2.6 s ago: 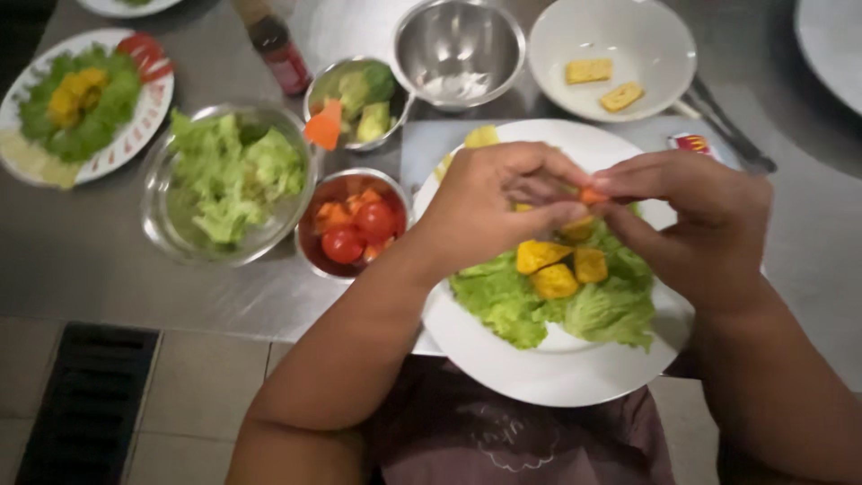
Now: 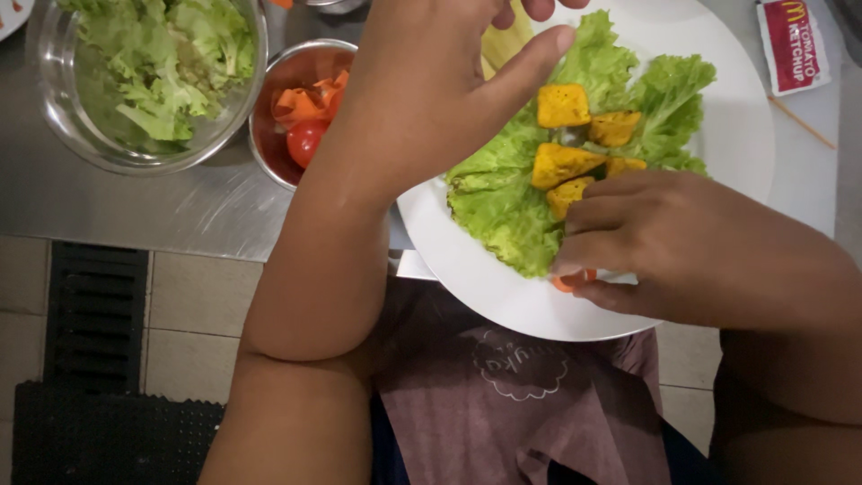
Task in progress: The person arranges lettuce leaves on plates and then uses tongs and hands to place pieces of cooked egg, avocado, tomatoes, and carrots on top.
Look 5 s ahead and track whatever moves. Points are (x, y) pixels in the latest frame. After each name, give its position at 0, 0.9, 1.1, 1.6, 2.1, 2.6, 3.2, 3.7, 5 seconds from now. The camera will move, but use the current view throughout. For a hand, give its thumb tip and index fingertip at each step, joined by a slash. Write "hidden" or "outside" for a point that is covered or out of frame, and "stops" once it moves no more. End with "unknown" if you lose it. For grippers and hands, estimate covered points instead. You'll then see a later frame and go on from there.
curled orange carrot ribbon: (572, 280) (560, 305) stops
thin orange carrot strip: hidden hidden hidden hidden hidden (388, 83) (548, 277) (543, 286) hidden
left hand: (557, 37)/(528, 9) outside (292, 114)/(235, 78) (338, 180)/(290, 129) (352, 168)/(290, 107) (360, 164)/(308, 109) (482, 299)/(516, 295) (525, 324)/(529, 310) (519, 286)/(518, 283)
right hand: (585, 293)/(568, 272) (615, 185)/(592, 180) (635, 128)/(638, 120) (539, 156)/(533, 131) (338, 104)/(332, 82) (410, 80)/(402, 52) (574, 261)/(568, 240) (569, 277)/(557, 258) (556, 271)/(559, 258)

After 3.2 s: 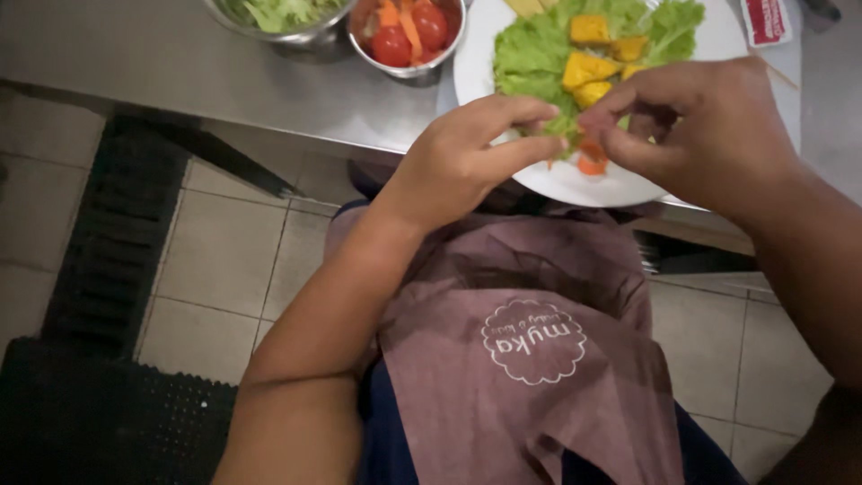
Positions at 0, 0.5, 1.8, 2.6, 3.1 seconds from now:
curled orange carrot ribbon: (591, 162) (591, 162) (591, 162) (563, 158) (565, 165)
thin orange carrot strip: (582, 139) (576, 156) hidden (563, 159) (566, 166)
left hand: (525, 156)/(557, 139) (560, 181)/(566, 162) (553, 164)/(551, 164) (553, 185)/(549, 143) (551, 189)/(546, 151)
right hand: (602, 134)/(598, 116) (596, 158)/(586, 142) (582, 164)/(586, 150) (582, 191)/(582, 150) (572, 196)/(580, 160)

